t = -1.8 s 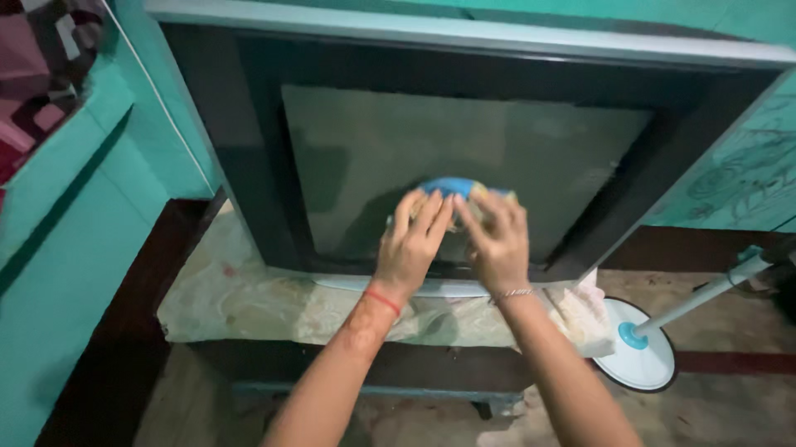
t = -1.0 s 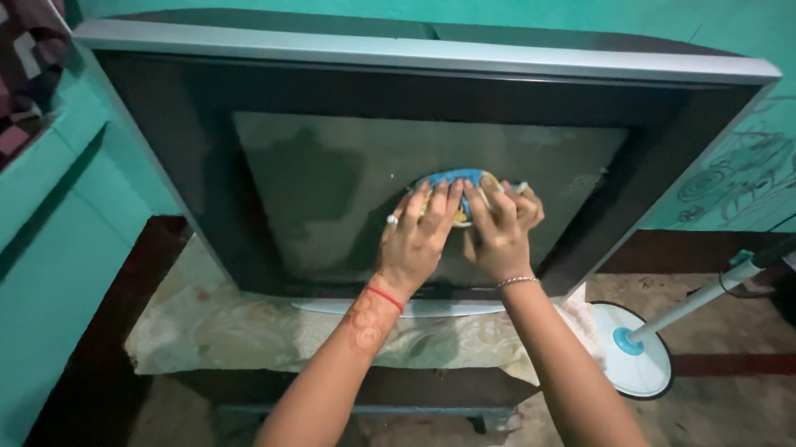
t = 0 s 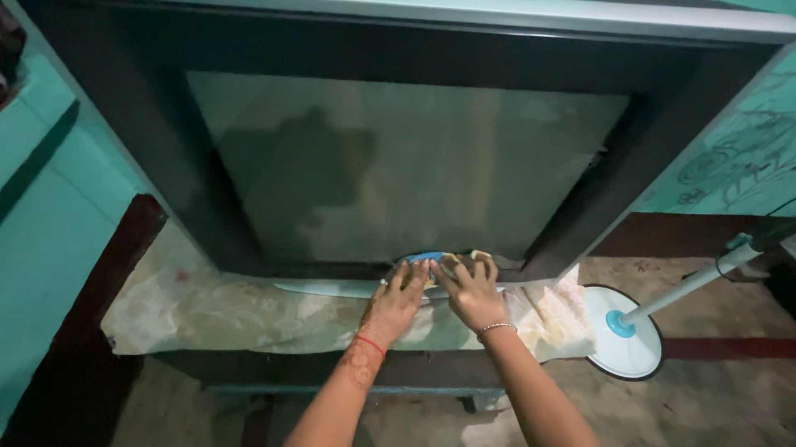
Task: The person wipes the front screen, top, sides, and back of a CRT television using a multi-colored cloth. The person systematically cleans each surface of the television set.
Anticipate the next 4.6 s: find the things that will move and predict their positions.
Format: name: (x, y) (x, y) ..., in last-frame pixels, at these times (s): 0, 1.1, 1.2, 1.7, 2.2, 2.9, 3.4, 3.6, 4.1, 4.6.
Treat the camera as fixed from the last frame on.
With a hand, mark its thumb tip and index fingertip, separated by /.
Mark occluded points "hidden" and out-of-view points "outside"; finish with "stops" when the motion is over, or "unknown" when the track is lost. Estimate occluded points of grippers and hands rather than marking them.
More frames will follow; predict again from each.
multi-colored cloth: (440, 264) (556, 140) (548, 159) (513, 236) (474, 275) (526, 291) (499, 294) (470, 291) (391, 295) (339, 308)
left hand: (414, 293)/(425, 263) (555, 176)/(583, 133) (551, 193)/(575, 153) (514, 261)/(525, 231) (472, 298)/(481, 273) (537, 317)/(564, 291) (500, 317)/(531, 299) (466, 316)/(497, 299) (393, 321)/(419, 302) (331, 328)/(358, 309)
right hand: (454, 283)/(433, 263) (546, 180)/(576, 132) (540, 197)/(569, 151) (512, 264)/(530, 230) (487, 302)/(488, 269) (531, 323)/(568, 291) (485, 322)/(521, 297) (453, 319)/(494, 297) (380, 319)/(423, 299) (343, 336)/(363, 310)

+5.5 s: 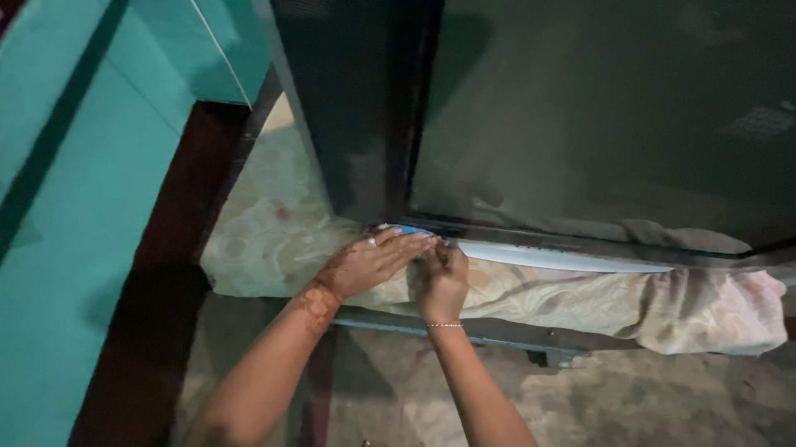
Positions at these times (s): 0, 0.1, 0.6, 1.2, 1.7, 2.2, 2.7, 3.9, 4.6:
multi-colored cloth: (412, 235) (408, 232) (430, 234) (469, 250) (534, 262) (557, 266) (652, 286) (601, 272) (505, 256)
left hand: (400, 251)/(430, 235) (396, 252)/(424, 234) (405, 248)/(410, 236) (447, 267)/(466, 248) (511, 276)/(527, 260) (542, 286)/(548, 261) (518, 267)/(543, 245) (480, 251)/(476, 219) (473, 253)/(476, 223)
right hand: (426, 262)/(428, 248) (422, 258)/(424, 244) (429, 260)/(422, 239) (484, 275)/(471, 252) (539, 290)/(535, 270) (557, 297)/(559, 267) (650, 284)/(677, 272) (591, 265)/(599, 278) (476, 263)/(489, 257)

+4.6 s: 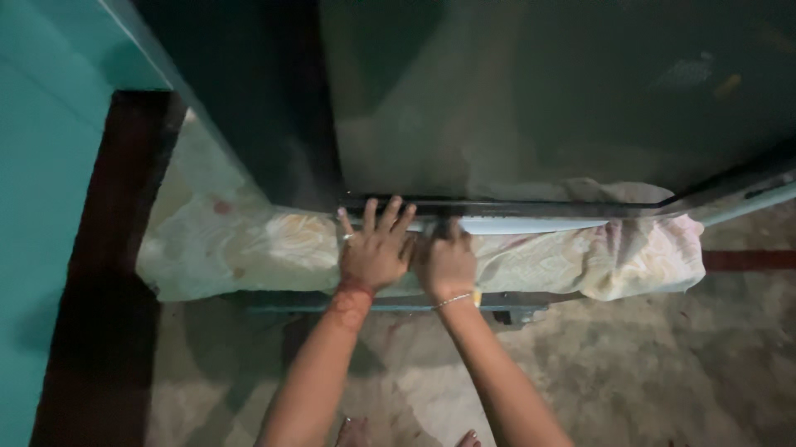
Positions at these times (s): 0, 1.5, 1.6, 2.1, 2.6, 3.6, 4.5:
multi-colored cloth: (445, 235) (414, 238) (417, 241) (475, 233) outside outside outside
left hand: (413, 237)/(411, 206) (407, 248)/(409, 244) (409, 249)/(414, 246) (436, 259)/(472, 221) (355, 26)/outside outside outside
right hand: (418, 246)/(430, 238) (414, 246)/(417, 233) (415, 246)/(419, 231) (471, 244)/(484, 212) unknown

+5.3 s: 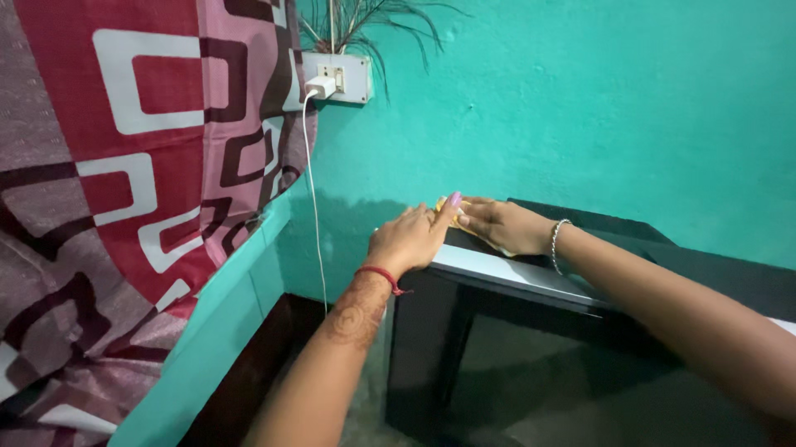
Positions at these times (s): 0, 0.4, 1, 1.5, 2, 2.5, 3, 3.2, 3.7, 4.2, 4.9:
multi-colored cloth: (463, 219) (511, 201) (508, 210) (571, 211) (525, 222) (559, 246) (653, 258) (670, 254) (720, 269) (664, 246) (707, 285)
left hand: (454, 204)/(431, 212) (468, 197)/(434, 206) (498, 190)/(473, 197) (492, 188)/(464, 213) (490, 186)/(469, 194) (495, 193)/(468, 177) (499, 200)/(473, 185) (507, 224)/(485, 212) (576, 238)/(563, 226) (619, 254)/(601, 237) (629, 244)/(614, 250)
right hand: (464, 221)/(453, 213) (510, 213)/(497, 190) (504, 215)/(499, 213) (569, 220)/(575, 235) (545, 242)/(530, 232) (564, 269)/(551, 266) (670, 284)/(659, 284) (678, 274)/(667, 272) (731, 304)/(662, 282) (692, 261)/(651, 249) (709, 297)/(687, 283)

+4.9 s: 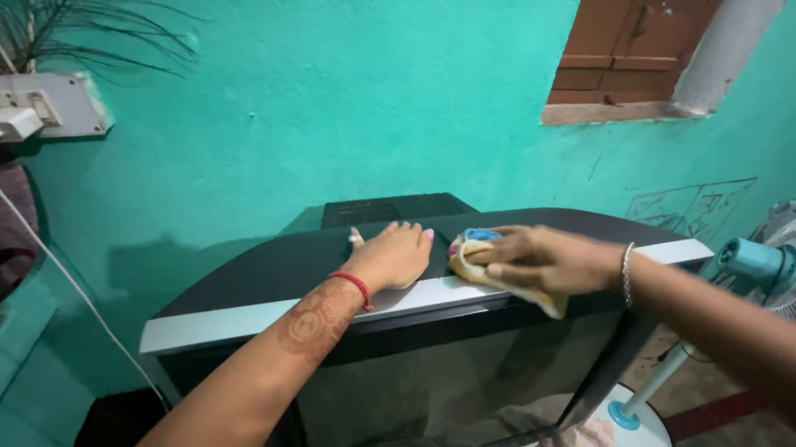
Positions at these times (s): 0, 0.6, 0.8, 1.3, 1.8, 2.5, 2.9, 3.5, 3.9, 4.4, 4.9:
multi-colored cloth: (488, 258) (485, 222) (464, 205) (508, 203) (501, 216) (566, 231) (605, 214) (592, 199) (592, 195) (658, 183) (532, 204)
left hand: (424, 235)/(416, 241) (473, 196)/(441, 187) (470, 213)/(442, 206) (467, 217)/(446, 217) (467, 219)/(438, 201) (467, 226)/(445, 204) (455, 221)/(436, 201) (448, 222)/(435, 206) (446, 219)/(435, 206) (449, 218)/(437, 204) (456, 225)/(441, 210)
right hand: (491, 271)/(474, 258) (470, 220)/(466, 223) (464, 206)/(456, 205) (508, 203)/(507, 206) (505, 236)/(487, 234) (588, 246)/(566, 251) (624, 226)/(602, 227) (596, 203)/(580, 205) (585, 196)/(588, 206) (624, 189)/(618, 189) (533, 217)/(512, 214)

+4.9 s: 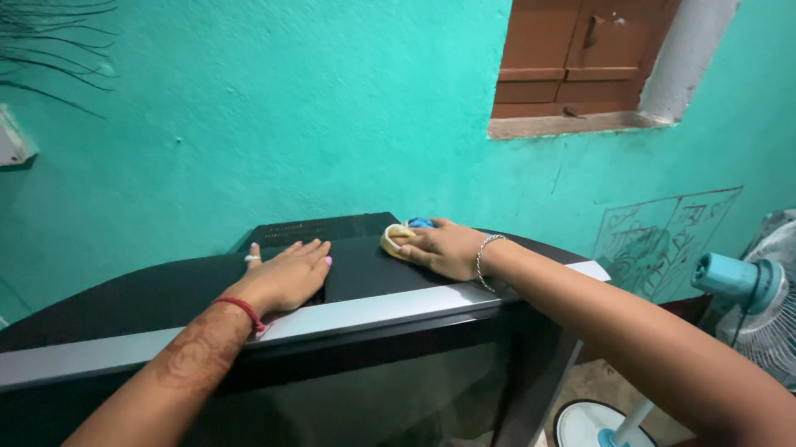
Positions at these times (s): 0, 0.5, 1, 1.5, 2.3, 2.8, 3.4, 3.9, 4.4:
multi-colored cloth: (408, 238) (437, 223) (494, 223) (484, 239) (365, 252) (122, 303) outside outside outside
left hand: (324, 263)/(322, 245) (327, 258)/(325, 241) (326, 253)/(325, 237) (321, 246)/(316, 254) (277, 226)/(271, 245) (57, 271)/(73, 285) outside outside outside
right hand: (402, 254)/(393, 248) (432, 232)/(442, 228) (482, 228)/(495, 237) (451, 245)/(461, 248) (318, 259)/(334, 251) (67, 320)/(98, 303) outside outside outside

